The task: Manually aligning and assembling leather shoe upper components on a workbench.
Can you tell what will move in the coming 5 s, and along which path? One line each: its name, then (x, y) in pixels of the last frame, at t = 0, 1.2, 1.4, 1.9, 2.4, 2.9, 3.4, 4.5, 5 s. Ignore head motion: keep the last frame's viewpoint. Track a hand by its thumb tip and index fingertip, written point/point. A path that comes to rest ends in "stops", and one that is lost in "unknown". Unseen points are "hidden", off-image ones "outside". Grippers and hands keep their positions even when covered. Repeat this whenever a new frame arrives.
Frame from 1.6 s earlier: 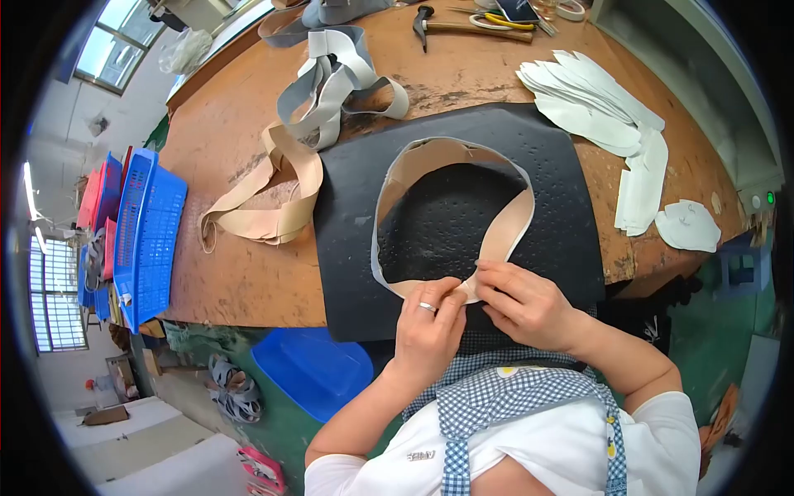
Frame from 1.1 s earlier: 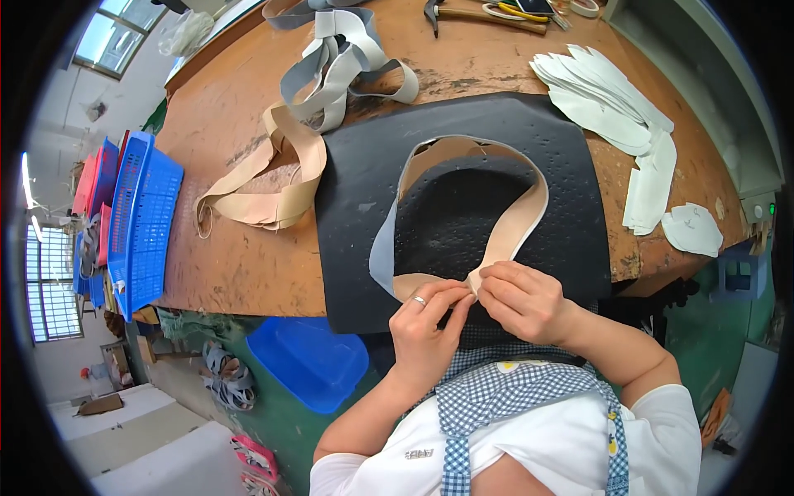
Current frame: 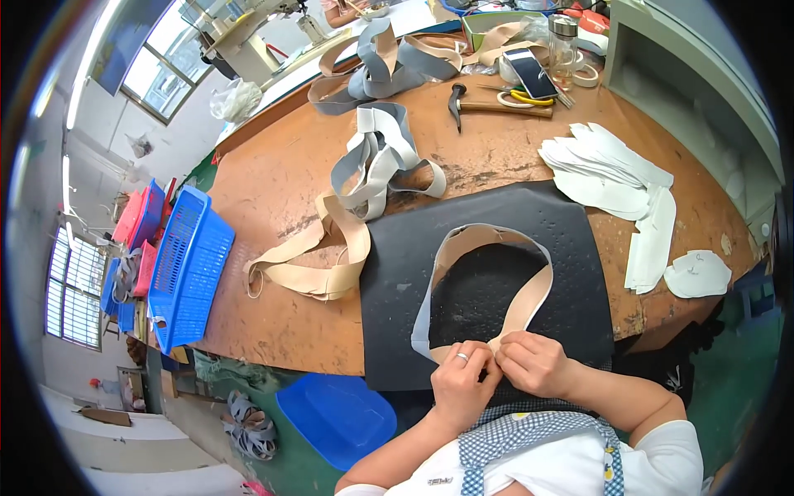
grey leather loop with tan lining: (525, 301) (524, 309) (527, 307) (522, 327) stops
left hand: (490, 360)/(488, 361) (487, 372)/(484, 363) (483, 369)/(485, 362) (445, 344)/(442, 342) (461, 377)/(462, 356) (465, 384)/(473, 371) (458, 385)/(466, 366) (461, 391)/(473, 367) (462, 396)/(474, 373)
right hand: (508, 365)/(504, 355) (506, 369)/(502, 358) (504, 371)/(503, 362) (498, 390)/(497, 384) (503, 381)/(491, 367) (507, 387)/(495, 372) (504, 388)/(494, 373) (501, 387)/(493, 373) (498, 391)/(487, 374)

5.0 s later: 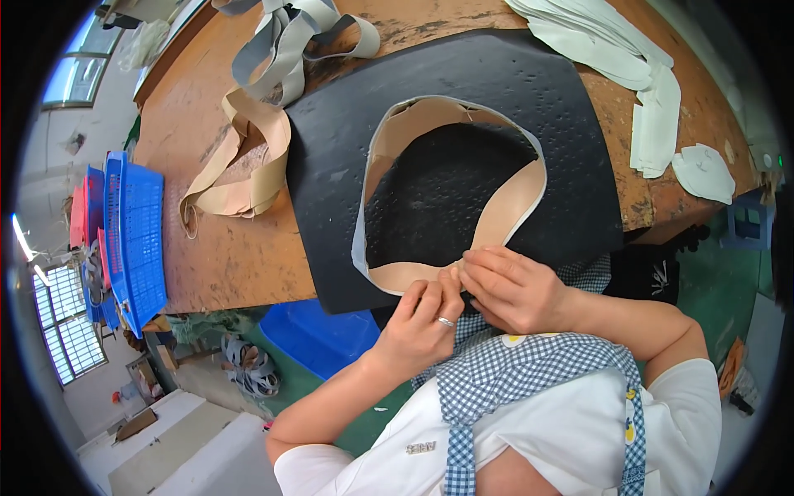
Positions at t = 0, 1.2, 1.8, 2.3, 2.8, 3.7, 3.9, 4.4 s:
grey leather loop with tan lining: (506, 208) (505, 196) (504, 188) (491, 196) (477, 225) (434, 252) (424, 257) (420, 260)
left hand: (441, 307)/(451, 277) (411, 297)/(415, 294) (422, 293)/(427, 282) (402, 301)/(411, 281) (390, 308)/(403, 286) (418, 285)/(425, 263) (419, 293)/(426, 270) (418, 319)/(421, 318)
right hand: (484, 297)/(468, 277) (468, 292)/(456, 274) (457, 269)/(452, 258) (455, 290)/(433, 264) (495, 297)/(470, 280) (484, 257)/(461, 230) (472, 285)/(451, 258) (466, 286)/(445, 268)

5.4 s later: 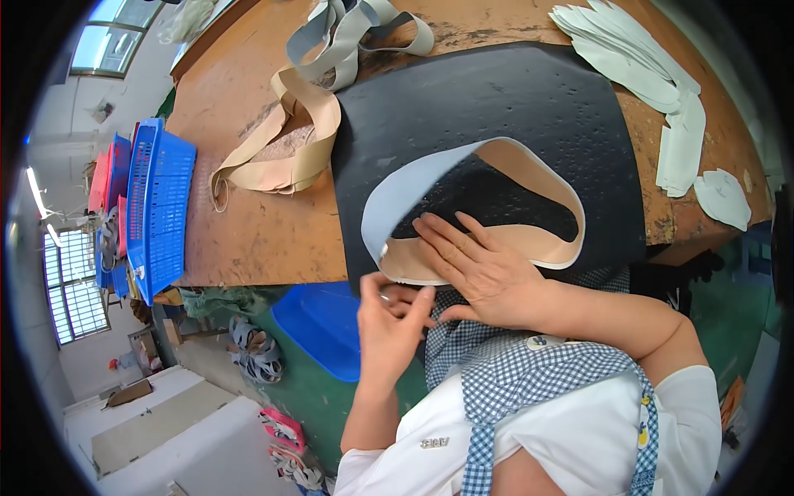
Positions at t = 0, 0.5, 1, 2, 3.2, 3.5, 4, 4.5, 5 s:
grey leather loop with tan lining: (465, 236) (454, 236) (419, 230) (505, 210) (508, 218) (517, 214) (501, 216) (496, 200) (524, 242)
left hand: (428, 290)/(400, 279) (373, 255)/(363, 256) (372, 197)/(378, 192) (485, 202)/(476, 212) (479, 180)/(471, 169) (482, 188)/(488, 175) (473, 170)/(458, 162) (481, 204)/(470, 178) (497, 217)/(491, 210)
right hand: (441, 314)/(427, 238) (481, 339)/(447, 281) (649, 149)/(635, 116) (522, 142)/(514, 133) (496, 190)/(502, 174) (492, 189)/(499, 172) (505, 176)/(507, 173) (514, 159)/(522, 160) (551, 222)/(549, 198)

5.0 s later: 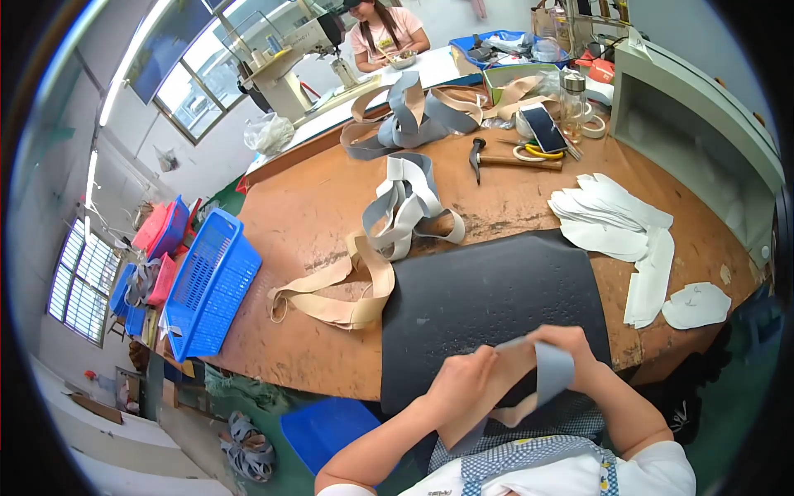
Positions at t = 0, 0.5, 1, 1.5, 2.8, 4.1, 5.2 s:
grey leather loop with tan lining: (511, 376) (348, 110) (397, 118) stops
grey and white leather loop: hidden hidden hidden hidden (422, 275) (426, 237) (421, 222)
grey and white leather loop: hidden hidden hidden hidden hidden (530, 252) (502, 197)
left hand: (494, 361)/(491, 356) (287, 62)/(274, 64) (366, 108)/(368, 102) (464, 161)/(465, 151) (461, 210)/(445, 199) (464, 171)/(469, 171) (549, 381)/(551, 360)
right hand: (531, 361)/(529, 345) (556, 373)/(554, 366) (553, 370)/(552, 364) (540, 258)/(565, 194) (469, 287)/(479, 249) (544, 267)/(526, 279) (469, 136)/(488, 157)

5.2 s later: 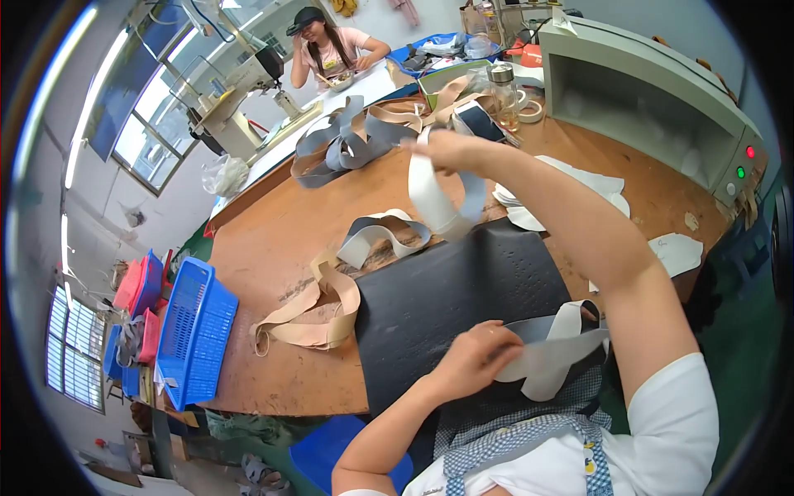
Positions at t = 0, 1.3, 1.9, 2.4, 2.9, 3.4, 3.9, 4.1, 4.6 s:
grey and white leather loop: (443, 198) (431, 206) (431, 206) (431, 206) (431, 206) (431, 206) (431, 206) (432, 207) (418, 173)
grey and white leather loop: hidden (508, 345) (466, 376) (478, 269) (456, 250) (456, 250) (462, 266) (481, 279) (528, 260)
grey and white leather loop: (546, 353) (462, 381) (412, 385) (347, 383) (434, 343) (473, 36) (497, 83) stops
left hand: (520, 359)/(518, 339) (406, 392)/(410, 392) (333, 389)/(345, 385) (296, 382)/(295, 367) (375, 297)/(383, 289) (399, 305)/(403, 308) (420, 266)/(417, 259) (438, 240)/(421, 225) (452, 237)/(438, 202)
right hand: (397, 149)/(421, 164) (498, 361)/(504, 328) (477, 393)/(463, 389) (506, 263)/(497, 244) (464, 325)/(450, 317) (485, 5)/(488, 9) (471, 289)/(485, 270) (497, 308)/(493, 281) (607, 253)/(612, 253)

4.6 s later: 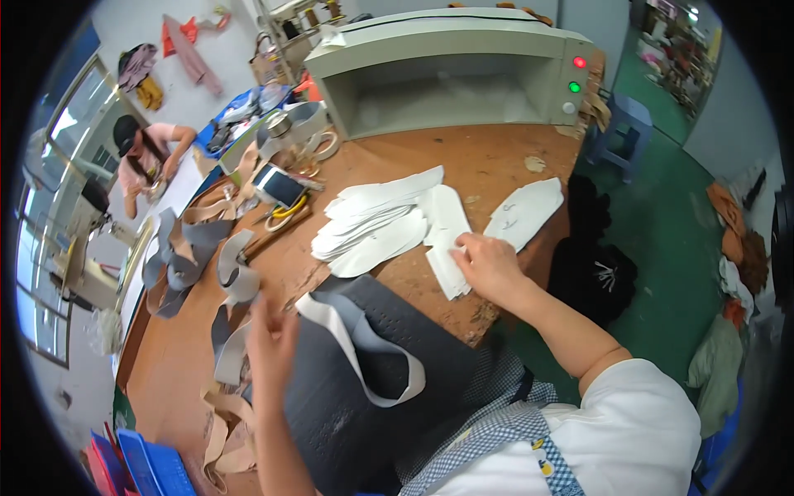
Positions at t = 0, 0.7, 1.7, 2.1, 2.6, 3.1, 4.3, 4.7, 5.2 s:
grey and white leather loop: (362, 347) (362, 347) (362, 347) (362, 347) (362, 347) (362, 347) (296, 363) stops
white reinforcement piece: (447, 238) (444, 243) (503, 86) (427, 236) (440, 385) (416, 366) (362, 362) (362, 368) (339, 376)
left hand: (293, 321)/(264, 294) (297, 410)/(281, 404) (316, 445)/(312, 444) (298, 381)/(288, 367) (444, 397)/(432, 381) (419, 393)/(403, 369) (344, 389)/(349, 374) (346, 392)/(349, 378) (344, 406)/(341, 393)
right hand: (454, 253)/(461, 248) (445, 190)/(447, 186) (511, 83)/(504, 77) (409, 161)/(402, 178) (434, 347)/(420, 346) (426, 390)/(408, 360) (360, 377)/(348, 365) (356, 379)/(347, 369) (341, 384)/(342, 375)

